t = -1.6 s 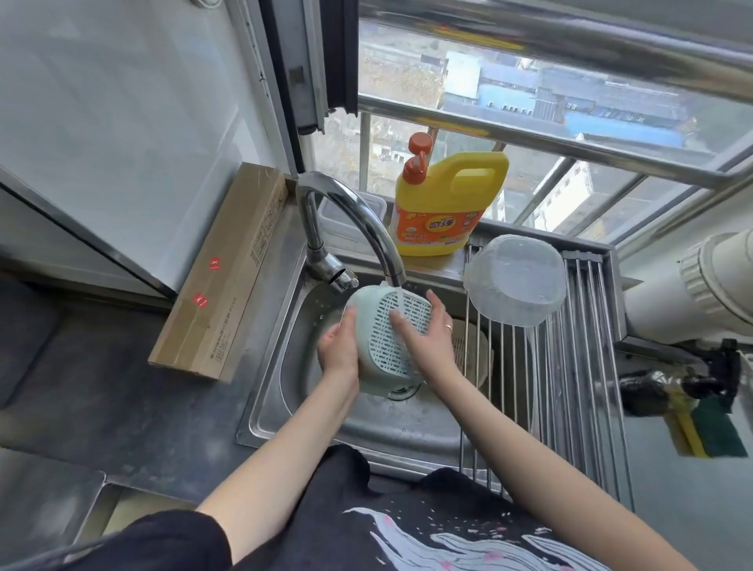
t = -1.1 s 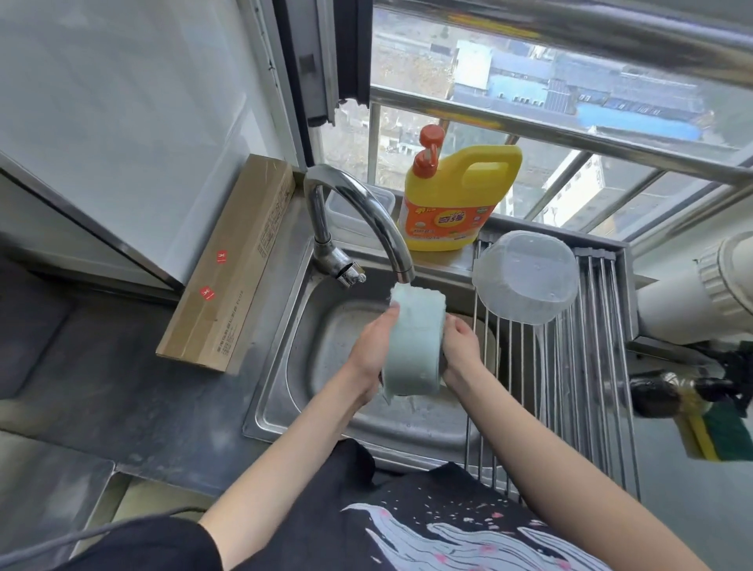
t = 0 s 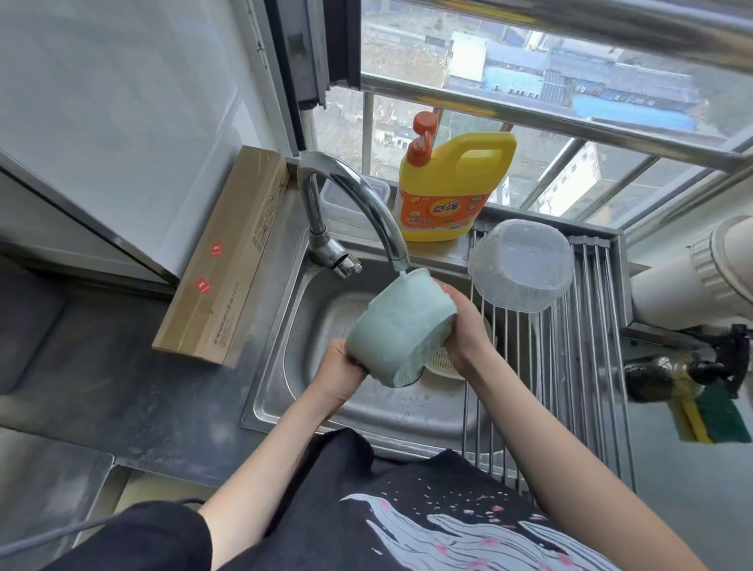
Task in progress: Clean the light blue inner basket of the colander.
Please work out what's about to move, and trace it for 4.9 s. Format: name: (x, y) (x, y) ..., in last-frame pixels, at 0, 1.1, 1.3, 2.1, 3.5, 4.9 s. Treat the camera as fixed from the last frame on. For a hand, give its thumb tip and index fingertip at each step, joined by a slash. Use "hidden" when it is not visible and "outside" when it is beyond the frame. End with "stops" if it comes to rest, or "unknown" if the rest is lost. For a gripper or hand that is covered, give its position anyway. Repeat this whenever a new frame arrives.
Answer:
light blue colander basket: (401, 327) (385, 332) (371, 326) (410, 324) (390, 330) (408, 334)
left hand: (365, 374)/(367, 370) (346, 316)/(384, 329) (325, 316)/(369, 338) (363, 299)/(389, 303) (414, 378)/(402, 386) (370, 303)/(373, 328)
right hand: (432, 287)/(417, 286) (432, 251)/(385, 282) (418, 261)/(375, 295) (448, 337)/(429, 333) (442, 311)/(413, 326) (373, 363)/(366, 328)

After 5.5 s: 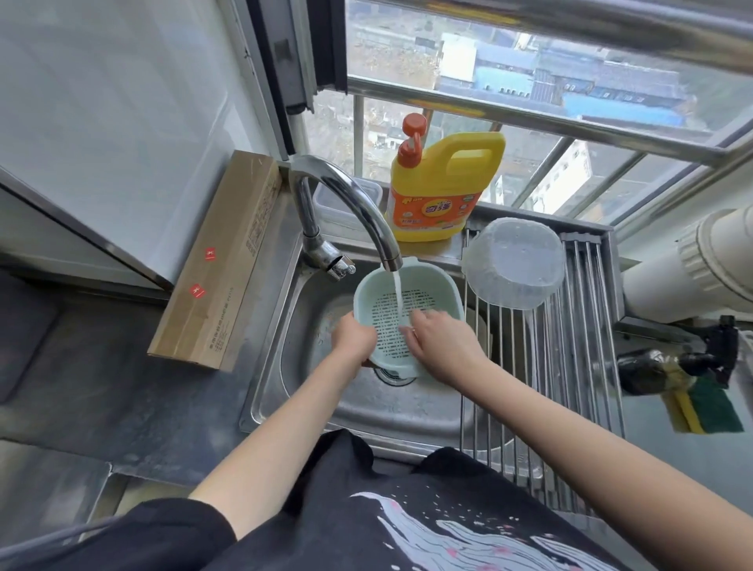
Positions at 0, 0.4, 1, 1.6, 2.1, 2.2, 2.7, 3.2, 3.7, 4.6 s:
light blue colander basket: (407, 317) (407, 323) (408, 313) (385, 323) (392, 315) (403, 310) (409, 319) (364, 322) (388, 326) (398, 356)
left hand: (368, 333)/(375, 318) (377, 350)/(379, 328) (425, 330)/(393, 319) (336, 286)/(371, 303) (353, 298)/(377, 299) (359, 284)/(390, 289) (370, 268)/(384, 291) (317, 299)/(350, 307) (347, 279)/(355, 316) (368, 327)/(360, 336)
right hand: (403, 320)/(413, 322) (387, 362)/(369, 347) (426, 278)/(385, 296) (431, 275)/(395, 286) (422, 279)/(424, 267) (439, 286)/(440, 275) (456, 278)/(447, 285) (361, 262)/(365, 275) (435, 307)/(433, 283) (436, 328)/(446, 327)

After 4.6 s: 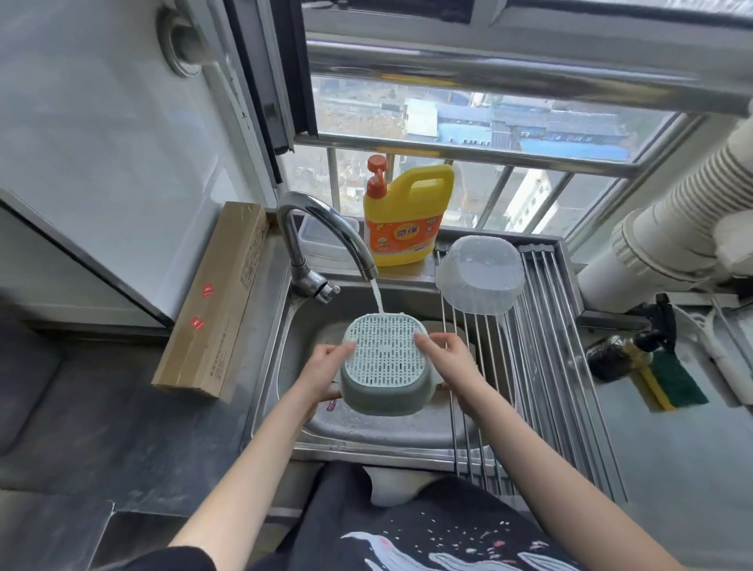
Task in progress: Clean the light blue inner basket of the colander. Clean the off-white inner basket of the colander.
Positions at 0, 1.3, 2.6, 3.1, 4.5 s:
light blue colander basket: (386, 363) (497, 342) stops
off-white colander basket: (453, 353) (453, 353) (453, 353) (433, 356) (416, 371)
left hand: (355, 336)/(349, 349) (472, 343)/(436, 326) (375, 388)/(376, 392) (324, 397)/(329, 395) (367, 402)/(377, 403)
right hand: (416, 331)/(427, 333) (541, 322)/(544, 321) (425, 377)/(422, 369) (414, 383)/(413, 378) (436, 414)/(413, 415)

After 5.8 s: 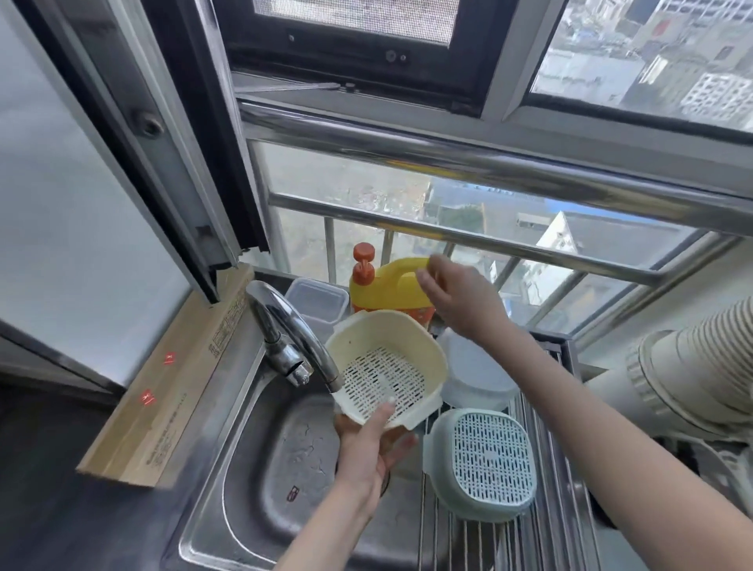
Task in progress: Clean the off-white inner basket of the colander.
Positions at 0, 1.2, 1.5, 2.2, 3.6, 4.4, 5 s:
off-white colander basket: (386, 369) (377, 361) (380, 362) (371, 432) (350, 486) (318, 460) (332, 444)
left hand: (395, 406)/(373, 386) (357, 375)/(364, 386) (357, 375)/(361, 385) (356, 481)/(350, 455) (318, 551)/(326, 520) (290, 495)/(288, 488) (302, 490)/(305, 459)
right hand: (417, 271)/(434, 285) (338, 245)/(345, 254) (347, 222)/(343, 249) (363, 375)/(371, 380) (374, 517)/(398, 528) (348, 484)/(362, 487) (370, 443)/(370, 398)

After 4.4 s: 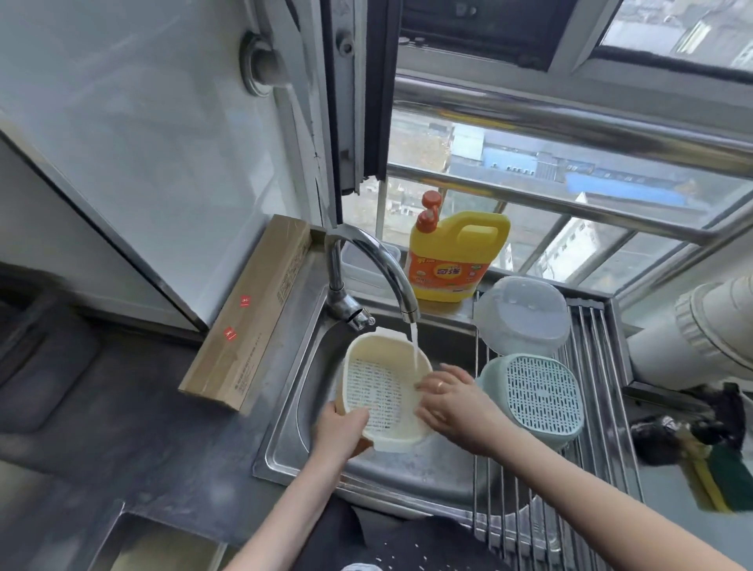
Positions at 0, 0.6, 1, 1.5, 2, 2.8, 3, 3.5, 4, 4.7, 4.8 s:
off-white colander basket: (387, 389) (398, 376) (411, 370) (419, 362) (417, 361) (408, 360) (416, 361) (421, 351) (412, 371) (425, 395) (422, 393)
left hand: (367, 414)/(362, 410) (372, 415)/(371, 391) (389, 360)/(382, 376) (390, 389)/(394, 392) (387, 390)/(386, 378) (388, 386)/(391, 384) (394, 391)/(394, 382) (406, 385)/(405, 387) (386, 387)/(377, 385) (396, 394)/(392, 390) (387, 383)/(386, 381)
right hand: (416, 408)/(424, 415) (438, 373)/(436, 336) (445, 361)/(459, 323) (418, 402)/(428, 394) (448, 425)/(443, 418) (442, 411)/(442, 411) (453, 426)/(440, 414) (465, 366)/(458, 339) (447, 325)/(421, 310) (457, 357)/(450, 361) (456, 361)/(454, 362)

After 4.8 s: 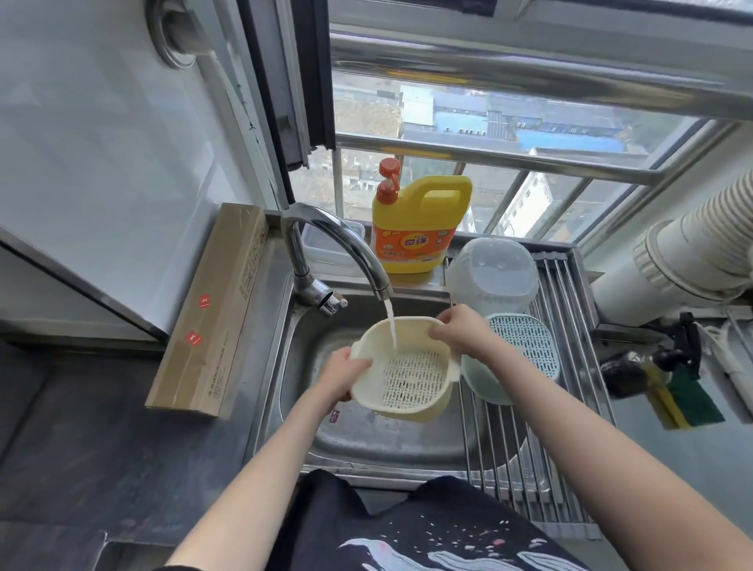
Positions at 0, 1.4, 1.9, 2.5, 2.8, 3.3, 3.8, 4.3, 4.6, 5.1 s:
off-white colander basket: (405, 367) (382, 352) (416, 345) (383, 343) (397, 340) (403, 355) (381, 368) (394, 359) (402, 333) (398, 358)
left hand: (368, 364)/(368, 361) (338, 363)/(330, 386) (394, 353)/(386, 382) (360, 343)/(349, 366) (376, 338)/(364, 359) (363, 339)/(359, 362) (332, 339)/(365, 362) (373, 357)/(366, 314) (344, 315)/(363, 300) (350, 338)/(372, 349)
right hand: (435, 330)/(432, 332) (411, 316)/(417, 318) (425, 304)/(424, 293) (367, 391)/(373, 376) (373, 385)/(380, 370) (444, 338)/(454, 337) (417, 367)/(409, 326) (446, 330)/(410, 343) (451, 312)/(445, 305) (452, 318)/(437, 316)

